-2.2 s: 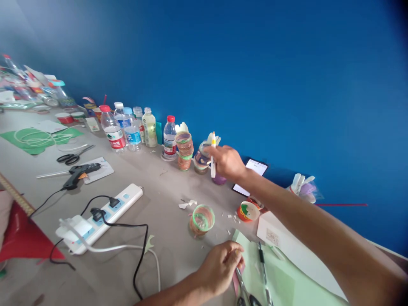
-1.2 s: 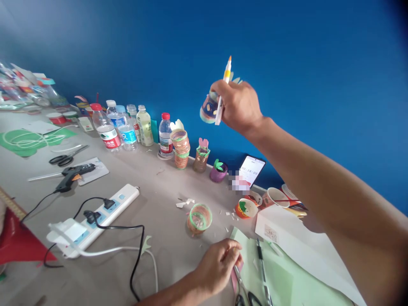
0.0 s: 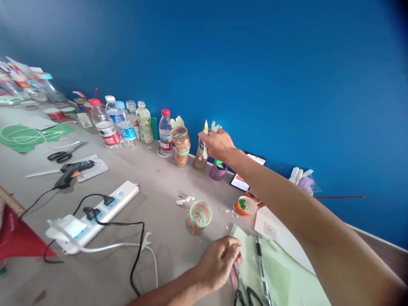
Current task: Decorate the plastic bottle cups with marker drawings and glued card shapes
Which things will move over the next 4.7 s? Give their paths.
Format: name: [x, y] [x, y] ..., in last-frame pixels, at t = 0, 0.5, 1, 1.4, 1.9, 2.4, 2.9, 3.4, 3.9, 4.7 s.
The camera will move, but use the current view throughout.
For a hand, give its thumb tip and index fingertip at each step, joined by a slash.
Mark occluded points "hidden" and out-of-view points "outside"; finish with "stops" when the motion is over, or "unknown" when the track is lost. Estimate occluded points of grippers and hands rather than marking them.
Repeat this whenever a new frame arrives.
white marker with yellow band: [205, 139] [197, 132] [177, 139] [177, 137] [211, 103] [216, 181] [206, 173] [204, 172] [218, 165] [254, 225]
orange striped cup with pale petals: [180, 139] [180, 139] [180, 141] [180, 140] [195, 116] [205, 180] [199, 172] stops
left hand: [241, 243]/[244, 250] [241, 244]/[244, 250] [239, 244]/[244, 251] [239, 244]/[244, 250] [239, 244]/[243, 252] [241, 247]/[244, 251] [240, 246]/[244, 252] [240, 246]/[243, 249] [241, 245]/[244, 251] [248, 251]/[247, 249]
right hand: [210, 143]/[201, 139] [197, 138]/[187, 131] [182, 141]/[173, 138] [182, 139]/[173, 136] [205, 116]/[197, 106] [215, 182]/[204, 178] [206, 174]/[199, 172] [205, 174]/[199, 171] [217, 169]/[207, 162] [258, 229]/[243, 213]

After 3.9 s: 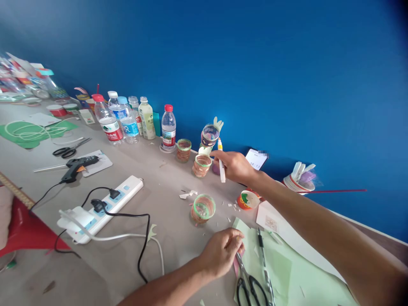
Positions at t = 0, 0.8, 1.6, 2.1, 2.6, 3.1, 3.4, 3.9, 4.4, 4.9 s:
white marker with yellow band: [221, 160] [257, 217] [225, 162] [221, 161] [251, 204] [249, 224] [247, 231] [261, 232] [336, 237] [278, 236]
left hand: [244, 236]/[247, 242] [251, 240]/[250, 239] [246, 236]/[246, 238] [246, 235]/[245, 237] [235, 223]/[242, 229] [260, 252]/[250, 249] [262, 252]/[254, 258] [256, 249]/[253, 252] [236, 226]/[236, 231] [244, 236]/[241, 239]
right hand: [220, 164]/[210, 157] [260, 220]/[246, 206] [224, 168]/[222, 163] [221, 164]/[220, 160] [255, 204]/[240, 195] [255, 236]/[240, 221] [255, 228]/[248, 227] [274, 231]/[262, 224] [324, 245]/[313, 238] [287, 243]/[275, 235]

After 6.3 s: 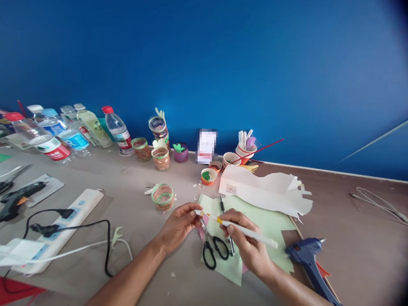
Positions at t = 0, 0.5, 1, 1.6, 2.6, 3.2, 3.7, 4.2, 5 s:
white marker with yellow band: [244, 230] [237, 230] [231, 230] [228, 231] [236, 200] [231, 194] [237, 194] stops
clear cup with green rim and orange stripes: [163, 197] [163, 197] [163, 197] [163, 197] [163, 197] [163, 197] [164, 198] [174, 192] [175, 189]
small pale card cutout: [199, 212] [202, 216] [201, 218] [201, 222] hidden hidden hidden hidden hidden
left hand: [197, 212]/[202, 210] [200, 215]/[205, 214] [203, 218]/[207, 219] [200, 219]/[204, 223] [196, 209]/[199, 210] [195, 211]/[199, 211] [197, 225]/[209, 231] [200, 237]/[210, 235] [198, 220]/[212, 222]
right hand: [229, 225]/[220, 221] [222, 225]/[214, 224] [218, 226]/[206, 221] [216, 227]/[201, 225] [238, 199]/[229, 191] [231, 199]/[222, 193] [179, 196]/[165, 190] [185, 194]/[176, 194] [239, 251]/[226, 241]

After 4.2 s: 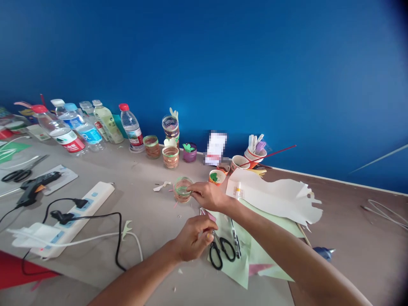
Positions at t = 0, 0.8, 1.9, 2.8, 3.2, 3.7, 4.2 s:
notched light green card sheet: [231, 238] [231, 238] [231, 238] [231, 238] [229, 234] [255, 231] [242, 223]
black pen: [235, 234] [235, 234] [237, 217] [254, 214] [260, 218] stops
left hand: [212, 235]/[218, 234] [207, 219]/[221, 222] [222, 257]/[226, 244] [221, 246]/[211, 248] [216, 227]/[215, 229] [210, 219]/[212, 210] [219, 228]/[221, 216]
right hand: [194, 193]/[184, 193] [247, 253]/[234, 242] [231, 224]/[228, 219] [249, 233]/[246, 233] [229, 269]/[226, 235] [280, 243]/[258, 237] [277, 227]/[258, 215]

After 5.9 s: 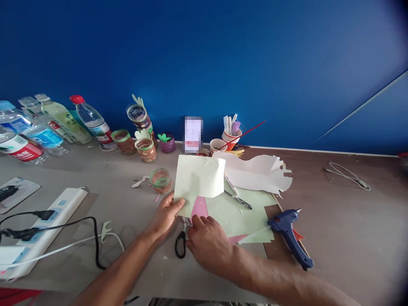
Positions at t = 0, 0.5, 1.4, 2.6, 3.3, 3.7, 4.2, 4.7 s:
black-handled scissors: [184, 228] [185, 230] [190, 232] [220, 275] [226, 277] [232, 258] [227, 230] [230, 238]
notched light green card sheet: [198, 179] [196, 179] [196, 179] [198, 179] [199, 178] [198, 179] [201, 192] [197, 194]
left hand: [187, 198]/[190, 194] [186, 198]/[189, 194] [185, 197]/[189, 192] [185, 199]/[188, 194] [186, 198]/[189, 194] [186, 198]/[188, 193] [190, 204]/[198, 204] [187, 199]/[193, 198]
right hand: [186, 242]/[191, 238] [179, 250]/[187, 231] [188, 275]/[184, 245] [235, 295]/[224, 266] [243, 297]/[232, 268] [257, 281]/[235, 258] [244, 247]/[234, 233] [247, 252]/[227, 235]

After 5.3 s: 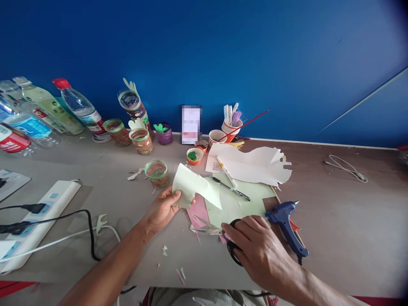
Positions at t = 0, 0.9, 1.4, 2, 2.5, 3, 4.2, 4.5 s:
black-handled scissors: [222, 232] [232, 214] [239, 202] [221, 181] [230, 172] [219, 229] [202, 218] [201, 213]
notched light green card sheet: [194, 186] [198, 192] [200, 194] [205, 210] [217, 196] [209, 196] [203, 195] [203, 192]
left hand: [181, 190]/[187, 189] [186, 197]/[194, 193] [183, 195]/[191, 184] [186, 207]/[195, 191] [188, 196]/[192, 193] [190, 194]/[189, 192] stops

